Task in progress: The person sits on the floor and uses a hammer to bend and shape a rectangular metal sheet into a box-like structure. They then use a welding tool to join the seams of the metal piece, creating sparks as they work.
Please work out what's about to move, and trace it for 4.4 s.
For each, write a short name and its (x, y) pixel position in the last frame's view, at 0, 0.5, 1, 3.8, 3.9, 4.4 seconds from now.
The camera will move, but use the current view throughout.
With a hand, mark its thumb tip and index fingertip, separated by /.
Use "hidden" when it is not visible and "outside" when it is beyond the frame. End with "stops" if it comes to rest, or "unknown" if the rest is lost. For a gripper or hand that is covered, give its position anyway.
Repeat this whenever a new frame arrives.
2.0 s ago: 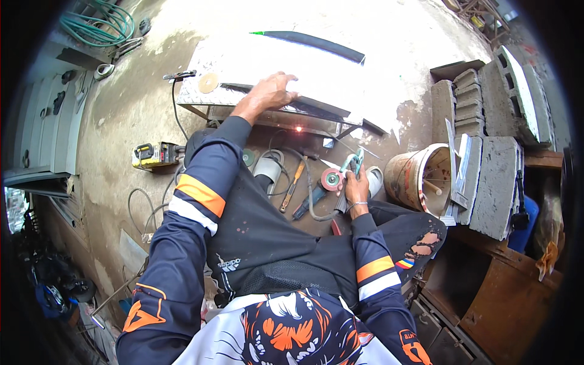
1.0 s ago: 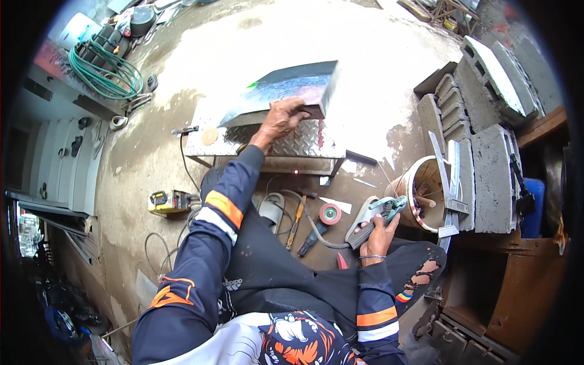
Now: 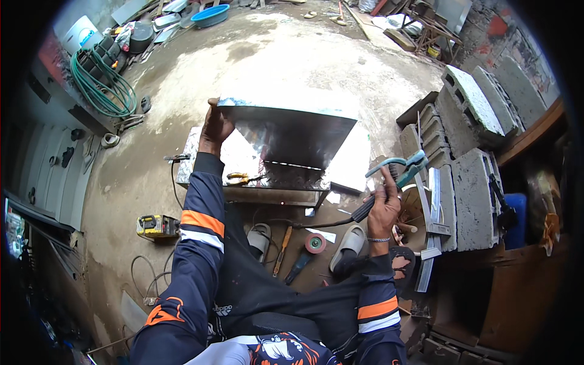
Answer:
folded sheet metal box: (287, 130) (288, 128) (291, 127) (297, 132) (297, 134) (304, 128)
green welding electrode holder: (397, 178) (370, 119) (362, 115) (364, 120) (365, 121) (350, 153)
left hand: (205, 102)/(236, 91) (200, 104)/(236, 93) (227, 114)/(208, 71) (242, 182)/(235, 179) (242, 182)/(236, 177) (239, 178)/(244, 166)
right hand: (380, 186)/(382, 170) (326, 152)/(352, 123) (332, 143)/(345, 123) (329, 144)/(345, 130) (330, 143)/(344, 131) (351, 133)/(354, 132)

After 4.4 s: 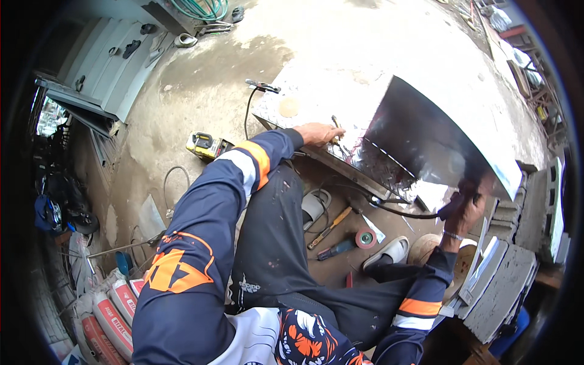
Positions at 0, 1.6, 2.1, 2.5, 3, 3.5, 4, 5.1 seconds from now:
folded sheet metal box: (433, 141) (425, 148) (421, 153) (426, 158) (428, 160) (425, 162) (426, 169) (416, 186)
green welding electrode holder: (461, 201) (490, 174) (476, 185) (477, 186) (473, 187) (471, 182) stops
locking C-clamp pliers: hidden (235, 134) (482, 31) (497, 106) (498, 128) (493, 129) (502, 151) (494, 153)
left hand: (331, 141)/(342, 131) (225, 125)/(222, 106) unknown
right hand: (476, 186)/(474, 179) (454, 191)/(461, 187) (442, 195)/(466, 182) (440, 194)/(466, 182) (440, 193)/(466, 180) (439, 194)/(462, 179) (444, 198)/(460, 182) (443, 201)/(461, 183)

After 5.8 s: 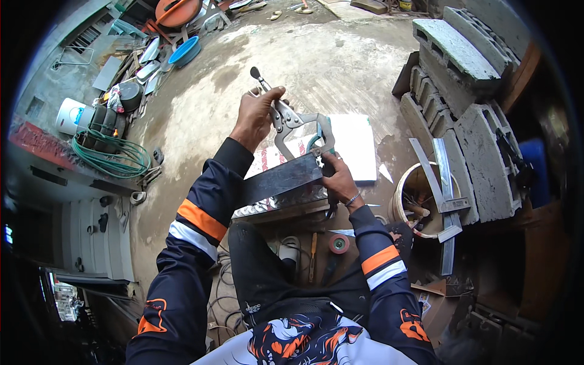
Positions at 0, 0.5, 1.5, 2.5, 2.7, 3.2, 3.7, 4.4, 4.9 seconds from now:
folded sheet metal box: (283, 181) (276, 182) (277, 172) (273, 165) (273, 164) (275, 161) stops
green welding electrode holder: (321, 151) (325, 148) (324, 146) (330, 141) (333, 140) (370, 143) (390, 172) (467, 283) (511, 272)
locking C-clamp pliers: (290, 119) (289, 123) (288, 121) (283, 115) (283, 115) (284, 110) (283, 110) (281, 108) (305, 113)
left hand: (281, 88)/(270, 87) (284, 99)/(278, 99) (295, 103)/(286, 108) (295, 104)/(282, 107) (295, 108)/(284, 106) (294, 103)/(280, 104) (294, 100)/(282, 102) (293, 101)/(283, 99) (292, 91)/(282, 97)
right hand: (316, 177)/(319, 153) (313, 177)/(317, 152) (304, 178)/(312, 150) (310, 169)/(339, 133) (313, 165)/(344, 133) (356, 143)/(372, 138) (378, 182)/(391, 163) (456, 308)/(467, 272) unknown

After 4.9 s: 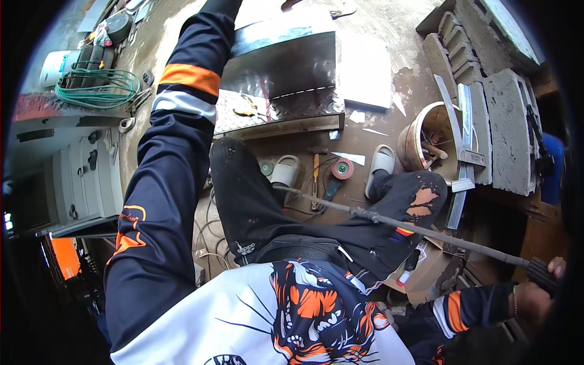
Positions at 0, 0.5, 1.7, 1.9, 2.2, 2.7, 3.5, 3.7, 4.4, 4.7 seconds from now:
green welding electrode holder: (535, 257) hidden (470, 265) (471, 263) (471, 262) (471, 261) (464, 258) (463, 257) (468, 252) (467, 250)
locking C-clamp pliers: (328, 9) (299, 2) (300, 3) (301, 3) (300, 4) (298, 3) stops

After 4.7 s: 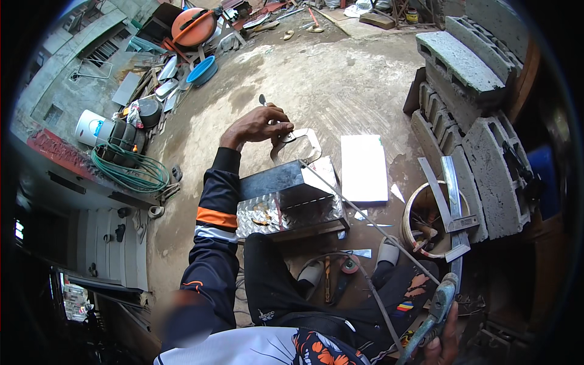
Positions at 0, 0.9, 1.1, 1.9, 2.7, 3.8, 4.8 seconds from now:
right hand: (434, 341)/(448, 307) (441, 340)/(453, 306) (442, 337)/(457, 303) (444, 333)/(460, 297) (439, 334)/(452, 297) (433, 336)/(452, 303) (432, 335)/(446, 302)

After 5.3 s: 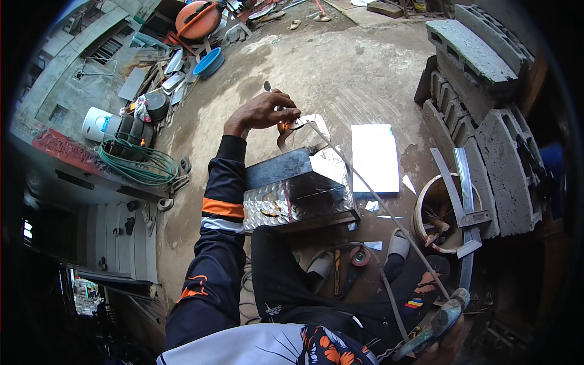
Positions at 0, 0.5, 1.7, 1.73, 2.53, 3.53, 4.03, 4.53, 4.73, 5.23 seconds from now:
locking C-clamp pliers: (294, 124) (293, 124) (293, 123) (293, 123) (293, 123) (293, 123) (292, 123) (292, 124) (292, 123) (284, 117)

